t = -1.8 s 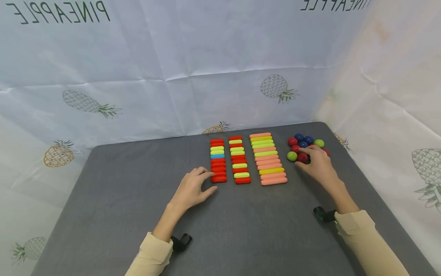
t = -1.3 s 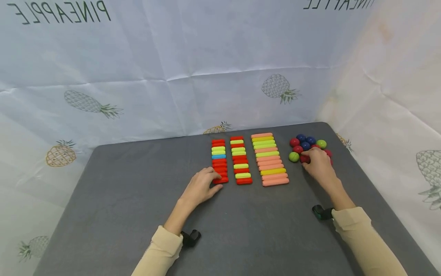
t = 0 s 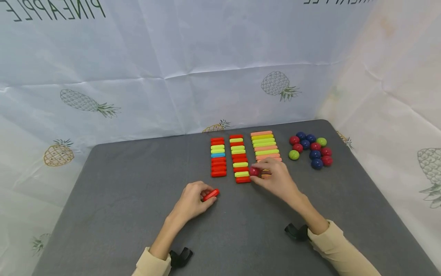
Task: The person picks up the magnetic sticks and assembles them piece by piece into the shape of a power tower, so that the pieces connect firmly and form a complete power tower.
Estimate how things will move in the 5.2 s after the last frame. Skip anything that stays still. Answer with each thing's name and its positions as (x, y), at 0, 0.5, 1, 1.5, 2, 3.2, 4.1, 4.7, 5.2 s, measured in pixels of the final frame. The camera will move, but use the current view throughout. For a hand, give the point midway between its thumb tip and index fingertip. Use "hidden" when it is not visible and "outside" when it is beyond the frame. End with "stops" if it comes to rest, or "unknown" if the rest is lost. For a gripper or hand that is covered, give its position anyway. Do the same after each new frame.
short red magnetic stick: (212, 195) (210, 198) (212, 200) (214, 198) (213, 208) (212, 201) (213, 199) (209, 202) (201, 204)
red magnetic ball: (254, 171) (225, 189) (223, 192) (220, 192) (206, 194) (197, 201) (198, 202) (197, 212) (196, 220)
dark blue magnetic ball: (317, 163) (317, 163) (317, 163) (317, 163) (316, 163) (305, 158) (229, 195) (220, 196) (204, 190)
left hand: (214, 198) (213, 201) (215, 203) (220, 196) (210, 196) (207, 206) (208, 206) (213, 203) (207, 195)
right hand: (252, 175) (222, 194) (219, 197) (224, 195) (306, 162) (305, 161) (228, 199) (218, 200) (217, 179)

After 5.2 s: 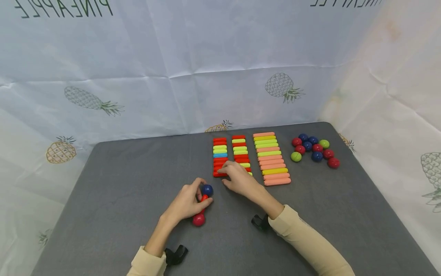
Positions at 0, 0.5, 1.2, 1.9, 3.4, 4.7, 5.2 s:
short red magnetic stick: (203, 204) (202, 203) (203, 203) (201, 203) (205, 216) stops
red magnetic ball: (198, 220) (198, 219) (199, 219) (198, 218) (217, 224) (219, 222) (217, 226)
dark blue magnetic ball: (207, 190) (205, 189) (206, 189) (206, 190) (192, 208) stops
short red magnetic stick: (220, 175) (219, 177) (220, 189) (216, 191) (201, 197) (203, 199) (203, 200)
lime green magnetic ball: (296, 156) (296, 156) (296, 156) (296, 156) (295, 157) (219, 190) (214, 190)
left hand: (209, 195) (207, 193) (208, 193) (212, 193) (206, 207) stops
right hand: (220, 179) (218, 180) (215, 193) (213, 195) (296, 158) (216, 194) (211, 195)

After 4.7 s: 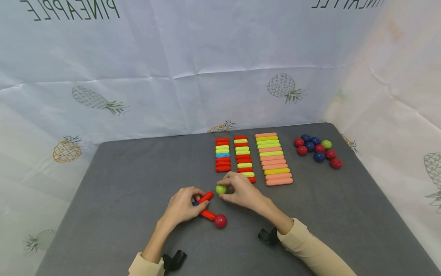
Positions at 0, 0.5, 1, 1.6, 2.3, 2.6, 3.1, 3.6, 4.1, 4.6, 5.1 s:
short red magnetic stick: (207, 215) (206, 217) (207, 218) (212, 213) (212, 212) (212, 211) (213, 211) (214, 210) (213, 209) (214, 206) (213, 202)
red magnetic ball: (220, 221) (219, 224) (221, 223) (225, 207) (225, 206) (224, 206) (225, 207) (227, 208) (227, 207) (227, 204) (227, 200)
dark blue magnetic ball: (195, 204) (195, 205) (196, 211) (197, 219) (198, 219) (198, 218) (199, 218) (199, 212) (197, 210) (199, 207) (198, 203)
lime green magnetic ball: (221, 189) (216, 189) (211, 190) (199, 189) (199, 187) (199, 187) (202, 186) (207, 187) (210, 185) (211, 182) (210, 178)
short red magnetic stick: (223, 169) (223, 169) (223, 169) (222, 169) (217, 181) (214, 192) (214, 194) (216, 195) (218, 195) (219, 193) (218, 189)
left hand: (205, 203) (206, 204) (210, 196) (203, 193) (202, 191) (202, 191) (205, 191) (207, 200) (208, 199) stops
right hand: (218, 193) (213, 194) (211, 192) (221, 173) (214, 184) (212, 195) (211, 196) (213, 196) (235, 181) (221, 167) (219, 168)

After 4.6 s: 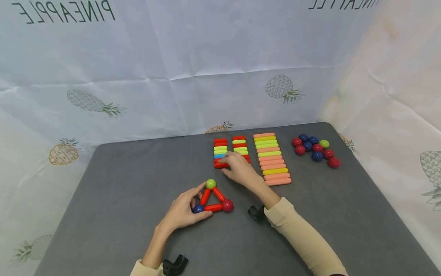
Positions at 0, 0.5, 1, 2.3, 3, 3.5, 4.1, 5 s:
dark blue magnetic ball: (198, 209) (197, 205) (198, 205) (197, 205) (197, 205) (197, 205) (196, 206) (196, 195)
short red magnetic stick: (205, 197) (204, 193) (205, 193) (205, 193) (204, 193) (205, 193) (204, 194) (209, 188)
short red magnetic stick: (221, 166) (219, 167) (220, 167) (224, 196) (223, 195) (224, 197) (223, 201) (218, 203)
short red magnetic stick: (218, 161) (218, 161) (218, 161) (218, 161) (218, 161) (218, 161) (217, 164) (216, 177)
left hand: (209, 199) (208, 198) (208, 197) (208, 198) (208, 198) (209, 198) (207, 201) (196, 200)
right hand: (220, 168) (218, 170) (217, 172) (220, 204) (221, 203) (219, 165) (214, 166) (217, 179)

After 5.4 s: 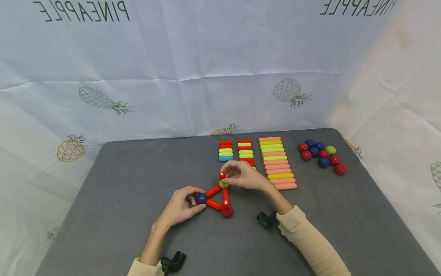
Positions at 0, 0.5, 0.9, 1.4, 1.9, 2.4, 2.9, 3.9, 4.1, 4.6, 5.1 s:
short red magnetic stick: (214, 205) (215, 204) (219, 197) (222, 198) (225, 198) (225, 195) (224, 192) (222, 186) stops
red magnetic ball: (227, 212) (230, 208) (228, 189) (230, 188) (230, 187) (227, 182) (223, 180) (215, 177) stops
dark blue magnetic ball: (201, 199) (202, 201) (208, 207) (215, 211) (220, 213) (224, 209) (227, 207) (230, 197) stops
short red magnetic stick: (214, 191) (211, 191) (206, 194) (209, 197) (211, 201) (213, 201) (215, 200) stops
lime green magnetic ball: (224, 184) (220, 182) (203, 182) (204, 185) (204, 191) (203, 192) (203, 195) (204, 199) stops
short red magnetic stick: (226, 195) (224, 193) (215, 185) (217, 186) (217, 188) (215, 187) (214, 186) stops
short red magnetic stick: (227, 205) (228, 201) (227, 182) (229, 182) (229, 181) (226, 177) (223, 174) (214, 171) stops
short red magnetic stick: (223, 177) (218, 175) (200, 177) (201, 181) (201, 187) (199, 184) (200, 188) (200, 193) stops
short blue magnetic stick: (226, 159) (226, 159) (225, 158) (225, 160) (231, 154) (235, 158) (226, 196) (230, 190) stops
left hand: (205, 202) (205, 206) (208, 214) (200, 186) (204, 193) (202, 193) (203, 196) (203, 202) stops
right hand: (222, 181) (218, 179) (222, 161) (221, 164) (227, 153) (231, 162) (223, 200) (227, 199) (232, 195) (300, 152) (297, 153)

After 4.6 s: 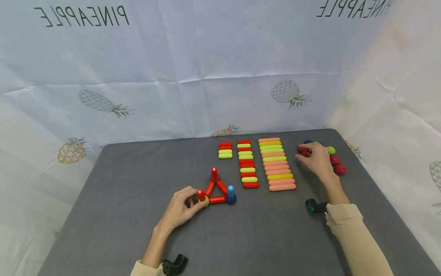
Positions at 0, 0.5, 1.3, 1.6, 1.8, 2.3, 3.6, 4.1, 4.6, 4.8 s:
short red magnetic stick: (223, 187) (223, 188) (222, 187) (223, 187) (222, 189) (222, 194) (217, 191) stops
red magnetic ball: (216, 178) (216, 179) (216, 178) (216, 178) (214, 181) (210, 190) (205, 200) stops
dark blue magnetic ball: (232, 199) (232, 201) (231, 201) (231, 201) (232, 201) (235, 199) (228, 183) (224, 180) (223, 180) (220, 179)
short red magnetic stick: (218, 200) (218, 201) (218, 200) (218, 200) (219, 203) (225, 208) (229, 195) (227, 188) stops
lime green magnetic ball: (204, 202) (204, 201) (203, 202) (203, 201) (205, 206) (214, 218) (231, 211) (232, 207) (233, 206) (234, 203)
short red magnetic stick: (210, 189) (211, 189) (211, 189) (211, 189) (210, 192) (212, 201) (218, 205) stops
short red magnetic stick: (215, 172) (216, 173) (216, 173) (216, 173) (213, 175) (209, 184) (205, 193) stops
short red magnetic stick: (201, 195) (201, 195) (201, 195) (201, 194) (203, 200) (211, 212) (230, 205) (232, 203) (233, 200) (233, 198)
short blue magnetic stick: (231, 191) (232, 193) hidden hidden hidden (234, 192) (225, 178) (222, 176) (221, 176) (218, 175)
red magnetic ball: (305, 155) (301, 154) (232, 186) (232, 186) (232, 186) (234, 182) (222, 169) (219, 168) (218, 168) (214, 167)
red magnetic ball: (340, 169) (340, 169) (340, 169) (340, 169) (340, 169) (340, 169) (265, 168) (231, 195) (234, 194) (233, 191)
right hand: (299, 152) (296, 153) (226, 192) (227, 192) (227, 190) (240, 183) (264, 170) (227, 201) (246, 187) (288, 156)

